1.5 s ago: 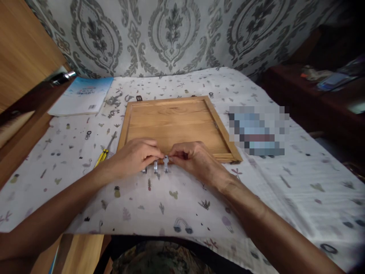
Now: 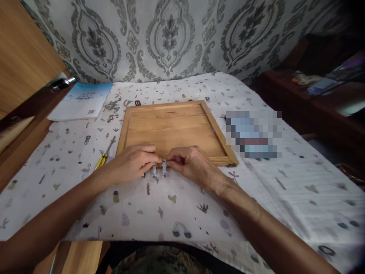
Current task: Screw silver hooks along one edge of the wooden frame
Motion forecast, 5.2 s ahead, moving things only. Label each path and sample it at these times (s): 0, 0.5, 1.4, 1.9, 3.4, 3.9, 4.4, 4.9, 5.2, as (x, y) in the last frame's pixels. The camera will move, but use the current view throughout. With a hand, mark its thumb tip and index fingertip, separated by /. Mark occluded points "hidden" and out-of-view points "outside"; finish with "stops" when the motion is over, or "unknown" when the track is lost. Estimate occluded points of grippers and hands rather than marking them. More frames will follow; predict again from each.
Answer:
left hand: (155, 159)/(160, 166) (155, 160)/(162, 166) (154, 161)/(162, 165) (153, 156)/(161, 160) (167, 150)/(173, 141) (168, 152)/(175, 147) (172, 151)/(172, 156) (163, 153)/(166, 156) (159, 152)/(160, 156)
right hand: (169, 161)/(173, 168) (166, 163)/(167, 166) (166, 165)/(164, 169) (166, 165)/(164, 166) (165, 164)/(161, 163) stops

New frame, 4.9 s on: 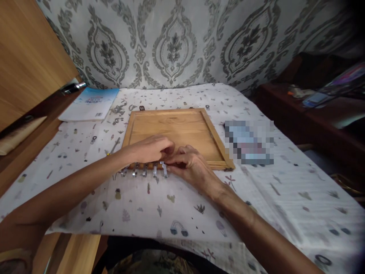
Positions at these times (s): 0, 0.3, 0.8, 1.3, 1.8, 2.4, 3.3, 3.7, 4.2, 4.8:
left hand: (164, 155)/(167, 158) (160, 154)/(161, 158) (156, 153)/(157, 159) (155, 150)/(156, 155) (155, 155)/(153, 158) (161, 161)/(161, 165) (167, 162)/(164, 163) (167, 161)/(164, 164) (164, 158)/(165, 163) (155, 159)/(163, 168)

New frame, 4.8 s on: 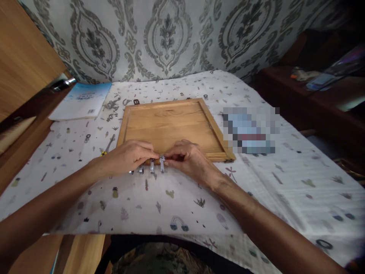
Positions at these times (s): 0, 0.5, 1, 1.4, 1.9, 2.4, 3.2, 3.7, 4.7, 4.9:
yellow and black screwdriver: (104, 152) (104, 152) (104, 152) (104, 152) (104, 152) (104, 152) (104, 152) (99, 160) (142, 137) (147, 149)
left hand: (151, 154)/(161, 163) (151, 156)/(158, 166) (150, 158)/(156, 167) (149, 157)/(156, 166) (160, 154)/(159, 157) (161, 155)/(161, 160) (100, 152)/(97, 155) (98, 170)/(108, 161) (147, 142)/(140, 147) (153, 154)/(149, 157)
right hand: (163, 161)/(164, 161) (162, 160)/(163, 162) (169, 164)/(162, 162) (169, 165)/(162, 164) stops

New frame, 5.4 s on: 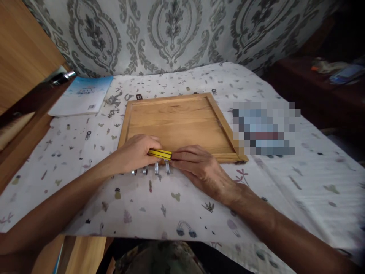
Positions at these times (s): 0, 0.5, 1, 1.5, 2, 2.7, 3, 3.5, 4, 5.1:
yellow and black screwdriver: (151, 152) (150, 151) (148, 152) (149, 152) (142, 117) (166, 143) (167, 145) (168, 132) (167, 131) (170, 137)
left hand: (159, 158)/(155, 162) (159, 158)/(156, 161) (158, 158)/(156, 161) (159, 156)/(152, 160) (148, 75)/(158, 101) (183, 85)/(160, 130) (184, 77)/(162, 130) (194, 82)/(169, 131) (184, 97)/(173, 115) (200, 101)/(173, 129)

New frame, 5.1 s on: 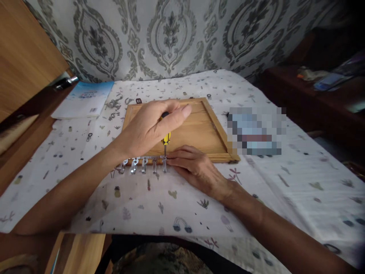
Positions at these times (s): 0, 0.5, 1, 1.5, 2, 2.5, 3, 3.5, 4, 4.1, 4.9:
yellow and black screwdriver: (166, 136) (166, 140) (165, 140) (164, 141) (164, 140) (162, 137) (162, 134) (166, 136) (160, 133) (162, 134) (157, 137)
left hand: (191, 105)/(168, 129) (191, 109)/(168, 130) (190, 110)/(168, 131) (189, 110)/(165, 133) (188, 109)/(166, 130) (184, 103)/(168, 123) (177, 88)/(172, 117) (192, 99)/(169, 129) (175, 126)/(164, 125) (174, 129)/(164, 127) (171, 128)/(164, 128)
right hand: (172, 163)/(163, 166) (161, 181)/(166, 162) (164, 172)/(163, 156) unknown

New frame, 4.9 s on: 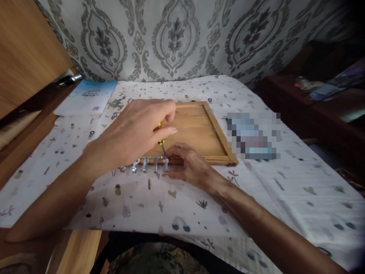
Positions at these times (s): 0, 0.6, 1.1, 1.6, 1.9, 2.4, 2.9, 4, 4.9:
yellow and black screwdriver: (161, 137) (168, 135) (168, 135) (168, 135) (168, 134) (170, 132) (171, 131) (169, 132) (166, 133)
left hand: (175, 129)/(168, 129) (167, 128)/(173, 132) (175, 134)/(168, 134) (165, 131)/(174, 129) (164, 130)/(171, 130) (170, 130)/(174, 126) (179, 128)/(176, 125) (170, 128)/(168, 129) (169, 129)/(166, 132)

